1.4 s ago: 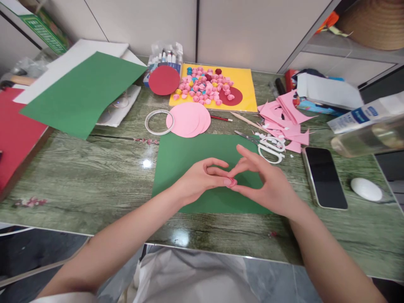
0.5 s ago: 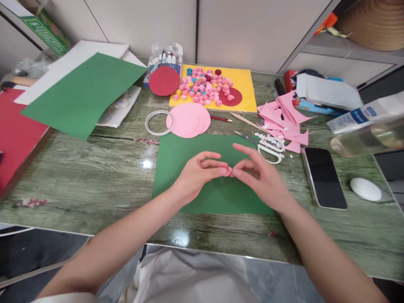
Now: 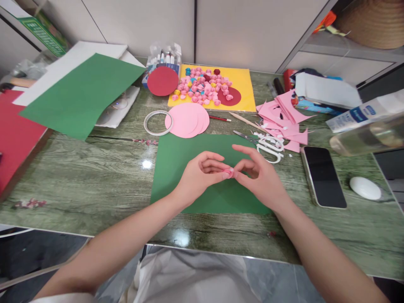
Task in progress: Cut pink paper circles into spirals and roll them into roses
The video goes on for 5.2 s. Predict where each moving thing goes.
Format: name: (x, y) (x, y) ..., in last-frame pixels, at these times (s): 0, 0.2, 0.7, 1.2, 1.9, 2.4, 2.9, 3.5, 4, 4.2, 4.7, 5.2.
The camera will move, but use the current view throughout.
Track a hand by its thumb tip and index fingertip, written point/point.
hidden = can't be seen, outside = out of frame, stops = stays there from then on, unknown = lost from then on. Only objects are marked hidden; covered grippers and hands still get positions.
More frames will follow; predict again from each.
left hand: (231, 175)/(223, 161) (235, 179)/(225, 165) (235, 181)/(230, 171) (233, 179)/(230, 172) (222, 176)/(236, 167) (230, 178)/(233, 167) (226, 177)/(235, 170) (227, 177)/(234, 172) (227, 176)/(232, 171) (225, 176)/(233, 171) (232, 184)/(233, 174) (227, 184)/(239, 178)
right hand: (233, 172)/(232, 148) (235, 174)/(234, 147) (237, 176)/(232, 148) (237, 173)/(233, 148) (232, 175)/(226, 156) (237, 176)/(257, 144) (237, 175)/(249, 148) (238, 175)/(260, 150) (235, 176)/(249, 151) (233, 175)/(227, 169) (239, 176)/(283, 158) (236, 180)/(235, 185)

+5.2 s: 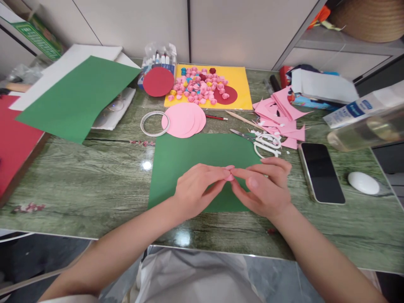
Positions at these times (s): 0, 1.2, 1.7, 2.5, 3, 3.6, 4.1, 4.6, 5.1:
left hand: (223, 183)/(234, 176) (226, 181)/(236, 172) (227, 181)/(236, 177) (228, 181)/(234, 176) (232, 182)/(233, 176) stops
right hand: (232, 179)/(230, 183) (237, 176)/(263, 173) (238, 176)/(249, 176) (239, 172)/(241, 162) (238, 174)/(237, 170) stops

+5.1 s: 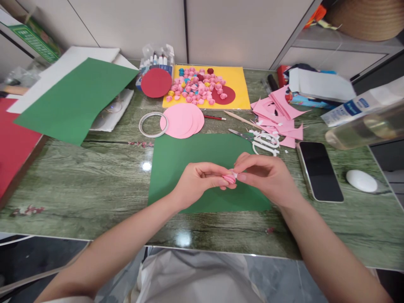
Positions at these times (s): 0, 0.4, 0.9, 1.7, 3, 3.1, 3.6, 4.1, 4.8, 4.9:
small pink paper rose: (230, 177) (229, 176) (230, 175) (233, 181) (236, 183) (236, 183) (229, 173) stops
left hand: (230, 183)/(231, 178) (230, 182)/(231, 177) (231, 182)/(231, 176) (233, 186)/(234, 182) (237, 190)/(239, 185) (237, 190)/(238, 185) (224, 182)/(235, 176) stops
right hand: (236, 177)/(235, 173) (237, 176)/(234, 172) (239, 178)/(237, 171) (236, 177)/(233, 176) (260, 143)/(258, 147) (287, 130)/(286, 134) (251, 163)/(249, 154) (233, 177)/(232, 176) (234, 178)/(236, 175) (232, 177)/(233, 172)

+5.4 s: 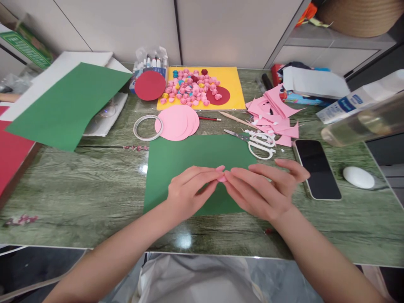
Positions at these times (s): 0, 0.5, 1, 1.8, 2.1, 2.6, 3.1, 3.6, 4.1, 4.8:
left hand: (215, 181)/(225, 177) (218, 178)/(219, 169) (217, 174)/(219, 173) (217, 178)/(220, 177) (216, 180)/(220, 179) (218, 178)/(221, 178) (217, 176)/(221, 177) (217, 177)/(220, 177) (218, 176)/(221, 177) (221, 178)/(221, 173)

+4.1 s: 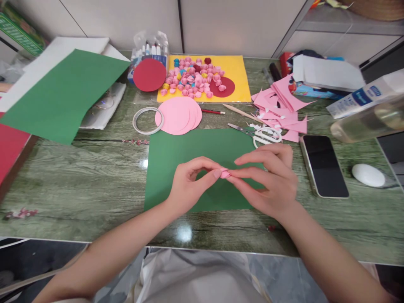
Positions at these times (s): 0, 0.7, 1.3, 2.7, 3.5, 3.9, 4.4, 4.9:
small pink paper rose: (224, 173) (225, 169) (221, 166) (223, 165) (218, 166) (216, 168) (212, 162) (215, 161)
pointed wooden stick: (242, 114) (242, 114) (242, 114) (242, 114) (245, 115) (244, 113) (272, 152) (280, 185)
left hand: (222, 172)/(226, 173) (226, 175)/(225, 169) (221, 169)/(217, 162) (222, 170)/(218, 164) (219, 167)/(217, 162) (219, 168)/(209, 160) (214, 160)/(214, 156) (217, 161)/(218, 155)
right hand: (229, 174)/(232, 177) (228, 170)/(234, 173) (222, 169)/(228, 171) (221, 168)/(220, 164) (252, 118)/(250, 118) (238, 110)/(241, 111) (265, 136)/(253, 131) (247, 174)/(243, 165)

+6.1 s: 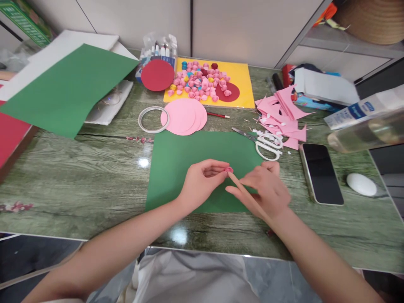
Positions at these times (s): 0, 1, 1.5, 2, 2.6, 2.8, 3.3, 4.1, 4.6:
pointed wooden stick: (251, 199) (255, 213) (256, 217) (251, 215) (261, 174) (260, 180) (265, 185) (266, 185) (254, 179)
left hand: (231, 173)/(231, 167) (228, 170)/(228, 166) (229, 172)/(229, 167) (228, 170)/(228, 164) (231, 170)/(229, 164) (232, 174)/(231, 165) (234, 179)/(231, 170) (232, 175)/(224, 163) (228, 173)/(221, 162)
right hand: (228, 186)/(238, 187) (229, 183)/(236, 186) (226, 187)/(237, 191) (230, 182)/(232, 182) (237, 169)/(243, 162) (229, 178)/(244, 172) (233, 179)/(251, 180) (233, 177)/(250, 169) (227, 175)/(239, 171)

